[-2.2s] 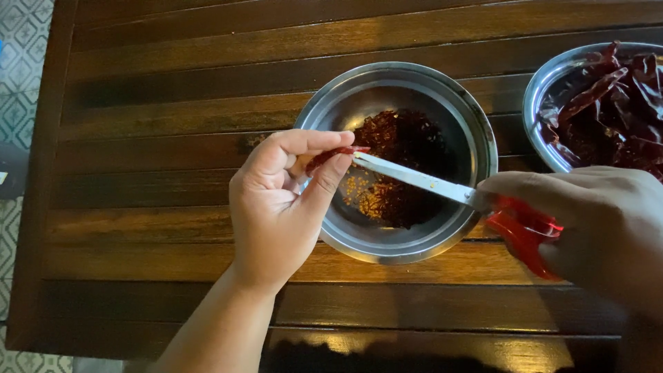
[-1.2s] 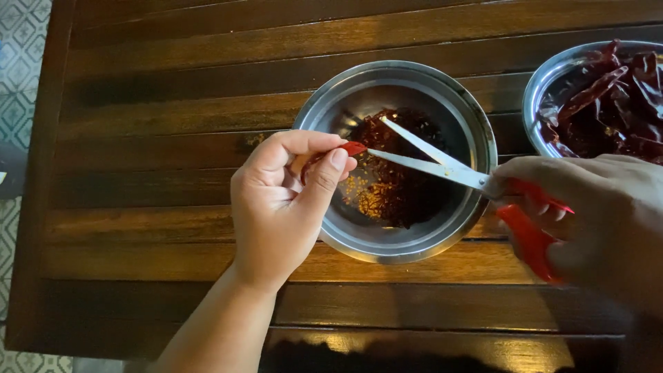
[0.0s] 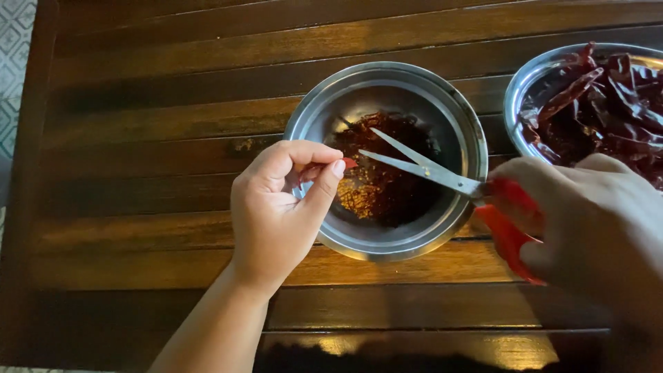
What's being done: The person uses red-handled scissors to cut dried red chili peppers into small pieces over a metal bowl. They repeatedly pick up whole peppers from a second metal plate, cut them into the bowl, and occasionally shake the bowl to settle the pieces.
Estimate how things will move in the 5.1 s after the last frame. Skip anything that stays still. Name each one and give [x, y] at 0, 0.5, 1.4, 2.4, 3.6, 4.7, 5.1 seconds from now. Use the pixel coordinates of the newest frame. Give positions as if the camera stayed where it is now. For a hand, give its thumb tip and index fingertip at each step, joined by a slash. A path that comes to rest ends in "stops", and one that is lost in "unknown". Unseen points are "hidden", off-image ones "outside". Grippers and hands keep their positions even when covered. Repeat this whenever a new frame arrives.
red-handled scissors: [471, 189] [456, 203] [447, 212] [453, 209] stops
dried red chili pepper: [328, 166] [338, 179] [354, 192] [357, 187] stops
left hand: [336, 162]/[339, 162] [354, 186]/[336, 172] [367, 199]/[321, 196] [372, 198]/[329, 170] [367, 196]/[323, 172] [368, 193]/[329, 181] [370, 195]/[342, 197]
right hand: [486, 212]/[495, 187] [474, 233]/[466, 202] [463, 241]/[463, 206] [481, 234]/[464, 205] [473, 244]/[463, 209] [490, 235]/[469, 209] [498, 233]/[470, 210]

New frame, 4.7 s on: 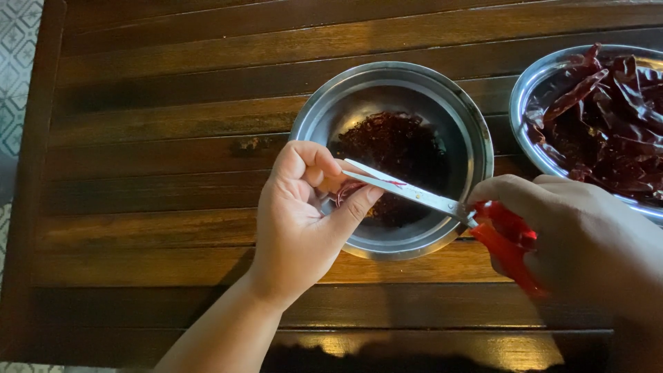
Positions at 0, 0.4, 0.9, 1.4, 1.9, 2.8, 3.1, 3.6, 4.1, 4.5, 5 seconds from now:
red-handled scissors: [460, 210] [462, 210] [464, 208] [462, 209] [462, 212] [470, 215] [477, 206] [463, 216] [464, 217] [465, 217] [477, 202]
dried red chili pepper: [362, 185] [362, 184] [363, 187] [367, 183] [368, 186] [369, 189] [373, 185] [374, 186] [377, 192] [377, 191] [376, 186]
left hand: [375, 191]/[337, 178] [378, 193]/[349, 195] [381, 192]/[356, 194] [375, 190]/[348, 195] [381, 196]/[349, 197] [384, 196]/[352, 198] [382, 190]/[353, 189] [376, 195]/[361, 190] [391, 206]/[375, 192] [390, 199]/[371, 197] [384, 194]/[366, 191]
right hand: [495, 235]/[474, 209] [503, 233]/[475, 210] [493, 235]/[475, 206] [485, 240]/[475, 212] [485, 234]/[475, 210] [506, 232]/[484, 209] [503, 234]/[483, 207] [484, 264]/[476, 221] [490, 248]/[473, 221] [511, 258]/[477, 212] [499, 240]/[484, 204]

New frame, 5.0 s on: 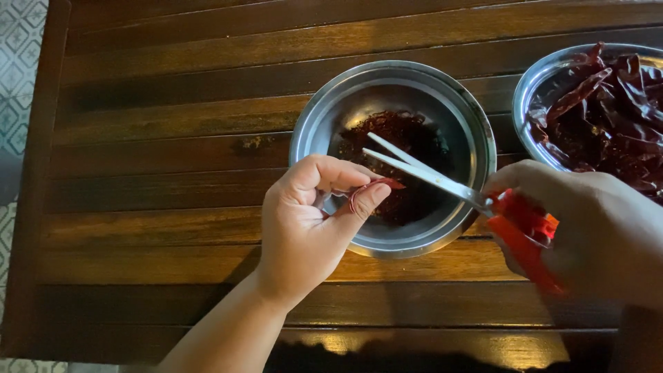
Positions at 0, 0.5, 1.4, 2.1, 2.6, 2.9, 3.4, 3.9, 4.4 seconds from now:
red-handled scissors: [478, 200] [467, 211] [467, 214] [469, 213] [466, 215] [463, 218] stops
left hand: [385, 192]/[367, 189] [382, 195]/[360, 192] [388, 197]/[366, 190] [387, 193]/[368, 194] [381, 192]/[361, 192] [385, 198]/[366, 195] [386, 200]/[364, 197] [392, 202]/[372, 203] [394, 208]/[371, 205]
right hand: [500, 238]/[485, 202] [495, 262]/[479, 211] [510, 245]/[479, 211] [509, 258]/[480, 211] [490, 262]/[480, 220] [485, 264]/[476, 219] [495, 258]/[469, 211] [490, 268]/[468, 213] [491, 256]/[466, 218]

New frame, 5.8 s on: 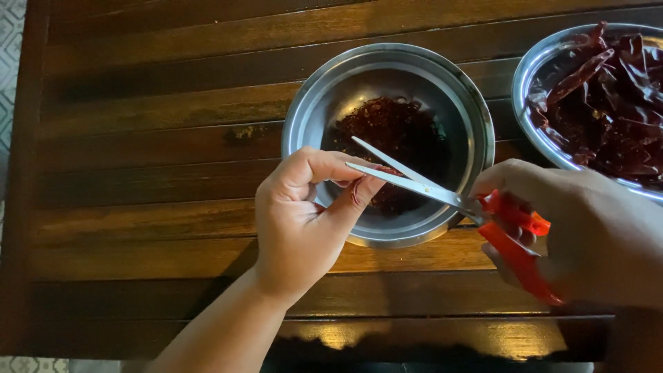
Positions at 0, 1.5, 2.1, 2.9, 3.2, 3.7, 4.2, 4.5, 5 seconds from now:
red-handled scissors: [467, 205] [459, 207] [464, 201] [452, 202] [452, 204] [452, 204] [478, 172] [466, 176] [530, 141]
dried red chili pepper: [376, 172] [382, 183] [372, 176] [362, 167] [362, 169] [363, 167] [360, 159] stops
left hand: [380, 185]/[360, 182] [392, 193]/[371, 194] [381, 184]/[367, 178] [374, 182]/[354, 179] [374, 184]/[353, 182] [377, 185]/[360, 183] [363, 169]/[349, 170] [355, 162]/[342, 163] [358, 161]/[350, 165]
right hand: [491, 252]/[478, 203] [482, 248]/[467, 201] [492, 233]/[468, 195] [465, 248]/[459, 201] [468, 247]/[459, 203] [480, 244]/[460, 200] [485, 222]/[486, 173] [477, 217]/[477, 175] [493, 201]/[536, 145]

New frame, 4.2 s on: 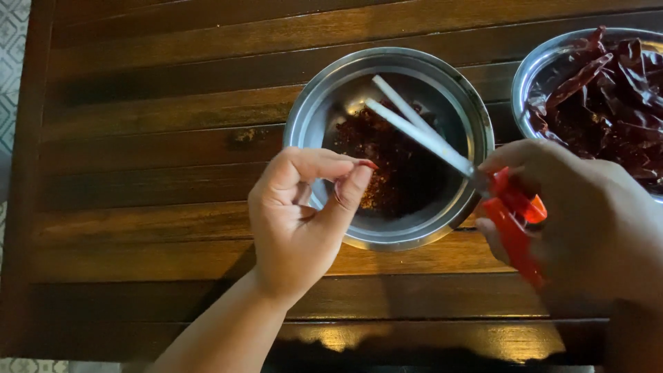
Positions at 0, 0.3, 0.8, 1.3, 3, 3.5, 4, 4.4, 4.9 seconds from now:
red-handled scissors: [478, 177] [466, 182] [529, 147] [488, 176] [477, 191] [477, 191] [477, 191] [475, 195] [555, 259]
dried red chili pepper: [360, 165] [354, 161] [356, 164] [310, 155] [326, 155] [334, 155] [320, 155] [317, 160] [338, 152]
round metal bowl: [388, 148] [388, 148] [388, 148] [371, 151] stops
left hand: [363, 175]/[349, 175] [355, 168]/[343, 169] [358, 166]/[350, 170] [306, 155]/[307, 152] [333, 152]/[324, 157] [341, 154]/[332, 159] [325, 151]/[333, 147] [328, 154]/[338, 153] [339, 157]/[344, 143]
right hand: [484, 227]/[485, 178] [477, 221]/[477, 180] [493, 206]/[535, 150] [488, 216]/[505, 195] unknown

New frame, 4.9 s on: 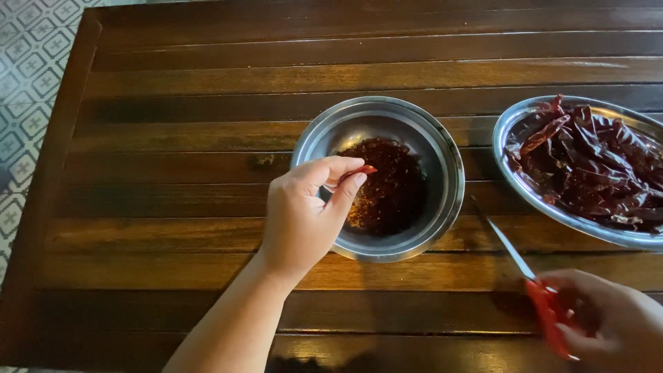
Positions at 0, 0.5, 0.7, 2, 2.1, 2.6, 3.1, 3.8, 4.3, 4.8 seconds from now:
red-handled scissors: [530, 278] [621, 252] [494, 187] [437, 210] [437, 211] [437, 209] [440, 206] [438, 208] [440, 209] [444, 206]
dried red chili pepper: [359, 171] [359, 176] [364, 175] [380, 201] [380, 201] [367, 203] [360, 197] [367, 198] [367, 199] [364, 194]
left hand: [360, 176]/[364, 165] [363, 179]/[363, 176] [369, 181]/[367, 175] [387, 212]/[397, 199] [387, 213]/[398, 201] [392, 208]/[399, 196] [388, 202]/[392, 189] [392, 203]/[400, 194] [395, 204]/[400, 195] [386, 197]/[394, 186]
right hand: [552, 330]/[532, 288] [587, 251]/[567, 274] [482, 254]/[477, 191] [436, 264]/[439, 205] [437, 263]/[438, 208] [445, 240]/[438, 219] [460, 236]/[443, 214] [452, 243]/[444, 217] [456, 239]/[444, 218] [461, 236]/[446, 214]

